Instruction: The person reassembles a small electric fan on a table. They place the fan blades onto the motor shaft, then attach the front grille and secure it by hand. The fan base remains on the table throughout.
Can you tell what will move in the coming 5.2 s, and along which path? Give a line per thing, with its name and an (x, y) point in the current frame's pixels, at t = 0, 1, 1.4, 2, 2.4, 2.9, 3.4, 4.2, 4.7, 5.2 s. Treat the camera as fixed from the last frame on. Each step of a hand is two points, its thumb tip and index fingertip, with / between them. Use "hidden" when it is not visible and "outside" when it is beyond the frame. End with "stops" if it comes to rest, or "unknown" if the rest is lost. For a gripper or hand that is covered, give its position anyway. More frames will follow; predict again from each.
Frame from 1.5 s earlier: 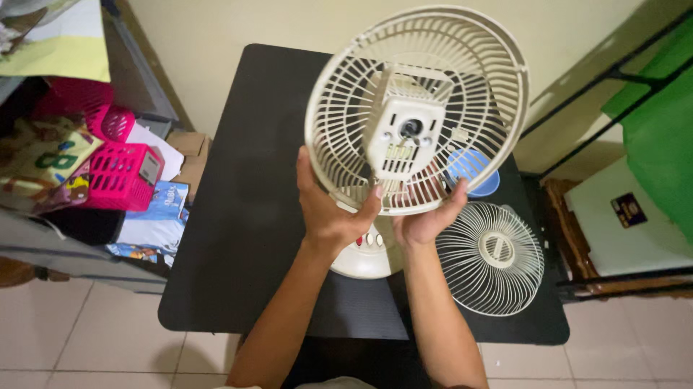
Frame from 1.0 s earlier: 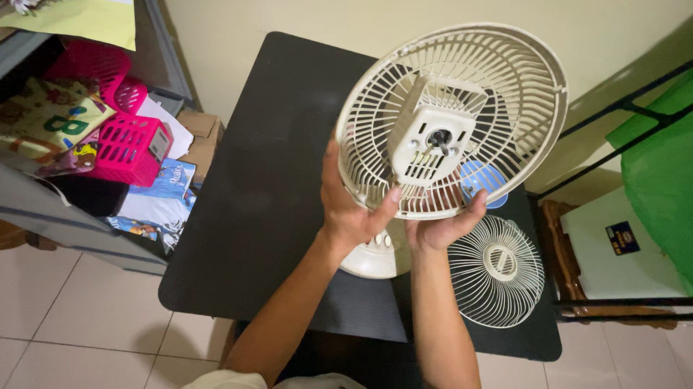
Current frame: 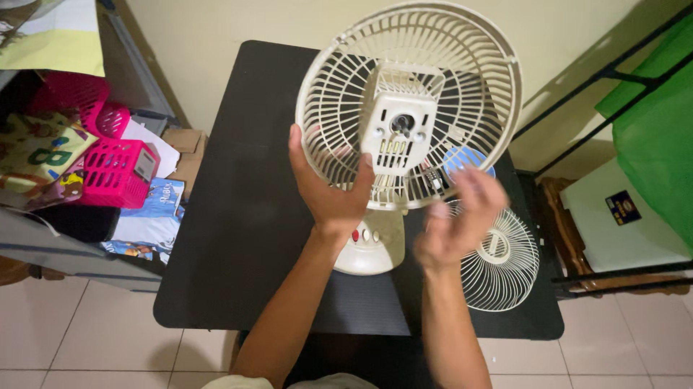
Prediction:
white desk fan with rear grille: (396, 147) (401, 133) (402, 134) (400, 136) (403, 139) (403, 146) (400, 150) (400, 152) (392, 146) (384, 146)
left hand: (366, 160)/(294, 129) (374, 154)/(315, 107) (373, 153)/(318, 110) (376, 156)/(314, 113) (370, 162)/(320, 118) (377, 163)/(319, 121) (375, 165)/(317, 129) (381, 174)/(319, 133) (371, 174)/(312, 134) (359, 176)/(345, 141)
right hand: (437, 199)/(456, 169) (386, 187)/(403, 153) (399, 193)/(415, 163) (486, 185)/(491, 169) (514, 203)/(517, 189) (496, 220)/(500, 208) (460, 203)/(461, 191) (513, 183)/(507, 173) (475, 196)/(471, 190) (475, 192)/(477, 177)

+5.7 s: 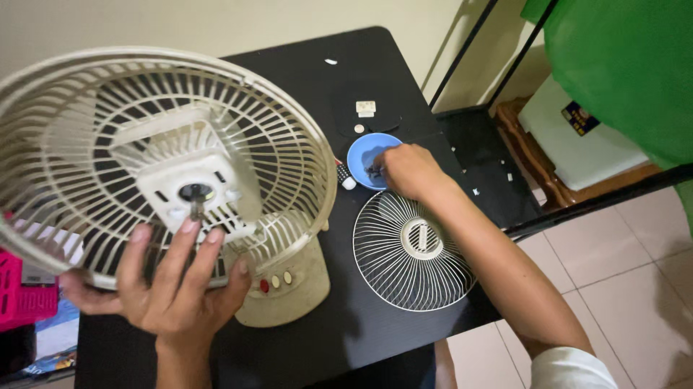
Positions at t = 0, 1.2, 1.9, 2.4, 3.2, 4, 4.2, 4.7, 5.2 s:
white desk fan with rear grille: (210, 214) (223, 209) (219, 206) (218, 207) (199, 204) (200, 210) (198, 214) (209, 214) (231, 203)
small metal screw: hidden hidden (231, 193) (230, 189) (230, 177) (229, 185) (228, 187) (145, 122) (145, 122)
left hand: (240, 260)/(219, 238) (247, 250)/(231, 236) (239, 246)/(223, 237) (239, 248)/(221, 236) (225, 241)/(204, 223) (237, 245)/(200, 217) (240, 244)/(203, 208) (278, 253)/(222, 207) (287, 260)/(228, 215)
right hand: (391, 173)/(377, 166) (376, 171)/(371, 156) (237, 206)/(227, 199) (247, 204)/(221, 198) (252, 197)/(217, 189) (222, 188)/(221, 181) (223, 189)/(222, 182) (337, 209)/(343, 195) (297, 328)/(307, 270)

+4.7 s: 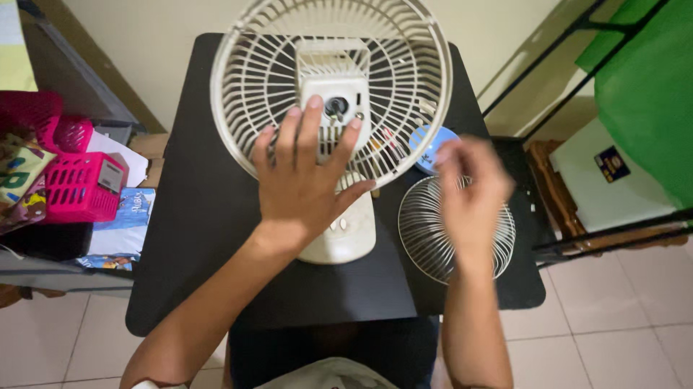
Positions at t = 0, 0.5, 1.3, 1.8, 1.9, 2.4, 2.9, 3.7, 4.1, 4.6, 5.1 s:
white desk fan with rear grille: (336, 130) (336, 136) (301, 92) (299, 65) (300, 62) (294, 56) (299, 66) (297, 66) stops
flag-patterned screwdriver: (392, 138) (392, 138) (392, 138) (392, 138) (392, 138) (392, 138) (392, 138) (395, 135) (393, 137) (416, 157) (393, 108)
left hand: (371, 181)/(355, 123) (374, 191)/(361, 129) (334, 156)/(318, 82) (330, 122)/(313, 49) (331, 117)/(313, 44) (328, 117)/(314, 43) (333, 124)/(319, 53) (332, 122)/(317, 55) (333, 119)/(319, 51) (332, 121)/(318, 50) (331, 118)/(314, 45)
right hand: (429, 158)/(435, 150) (346, 265)/(365, 219) (320, 224)/(335, 183) (321, 196)/(334, 158) (321, 194)/(334, 155) (328, 193)/(332, 159) (362, 175)/(369, 157) (399, 146)/(403, 150) (389, 147)/(408, 145) (435, 170)/(440, 152) (402, 133)/(414, 108)

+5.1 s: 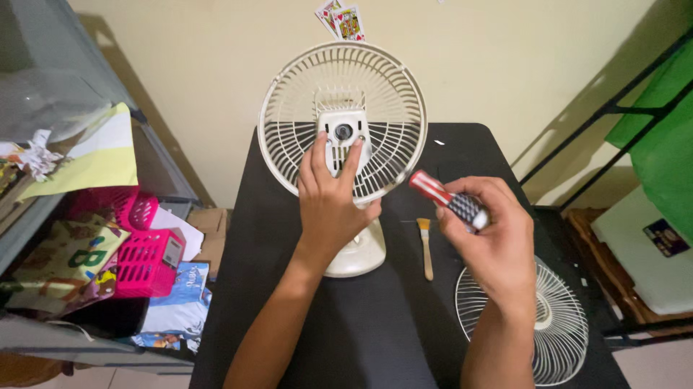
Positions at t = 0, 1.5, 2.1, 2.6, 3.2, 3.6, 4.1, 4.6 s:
flag-patterned screwdriver: (433, 191) (419, 186) (419, 185) (414, 185) (391, 171) (395, 179) (404, 180) (402, 180)
right hand: (442, 211)/(451, 190) (431, 208)/(445, 189) (431, 208)/(444, 188) (426, 213)/(434, 190) (400, 207)/(405, 178) (401, 204)/(414, 180) (417, 205)/(443, 175) (414, 213)/(428, 189)

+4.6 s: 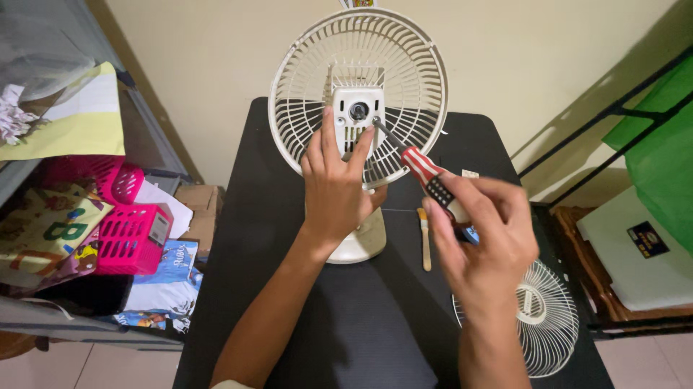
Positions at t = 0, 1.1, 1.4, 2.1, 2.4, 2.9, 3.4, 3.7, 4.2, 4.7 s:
right hand: (432, 203)/(451, 178) (439, 191)/(465, 167) (442, 210)/(466, 174) (440, 203)/(460, 175) (427, 192)/(444, 173) (448, 176)/(470, 161) (454, 178)/(478, 159) (452, 193)/(471, 164) (457, 210)/(480, 176) (449, 211)/(468, 181)

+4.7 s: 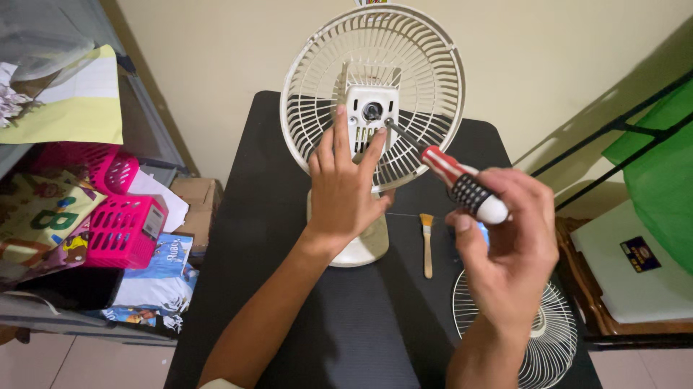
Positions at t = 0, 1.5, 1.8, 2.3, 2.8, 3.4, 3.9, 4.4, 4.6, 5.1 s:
flag-patterned screwdriver: (442, 166) (442, 162) (441, 164) (436, 165) (430, 167) (430, 168) (429, 165) (424, 170) (431, 167) (432, 166)
right hand: (464, 218)/(485, 188) (472, 187)/(493, 171) (463, 195)/(501, 178) (461, 206)/(500, 188) (446, 213)/(486, 189) (449, 209)/(487, 189) (440, 207)/(483, 188) (438, 215)/(462, 191) (451, 198)/(468, 188) (450, 198)/(473, 187)

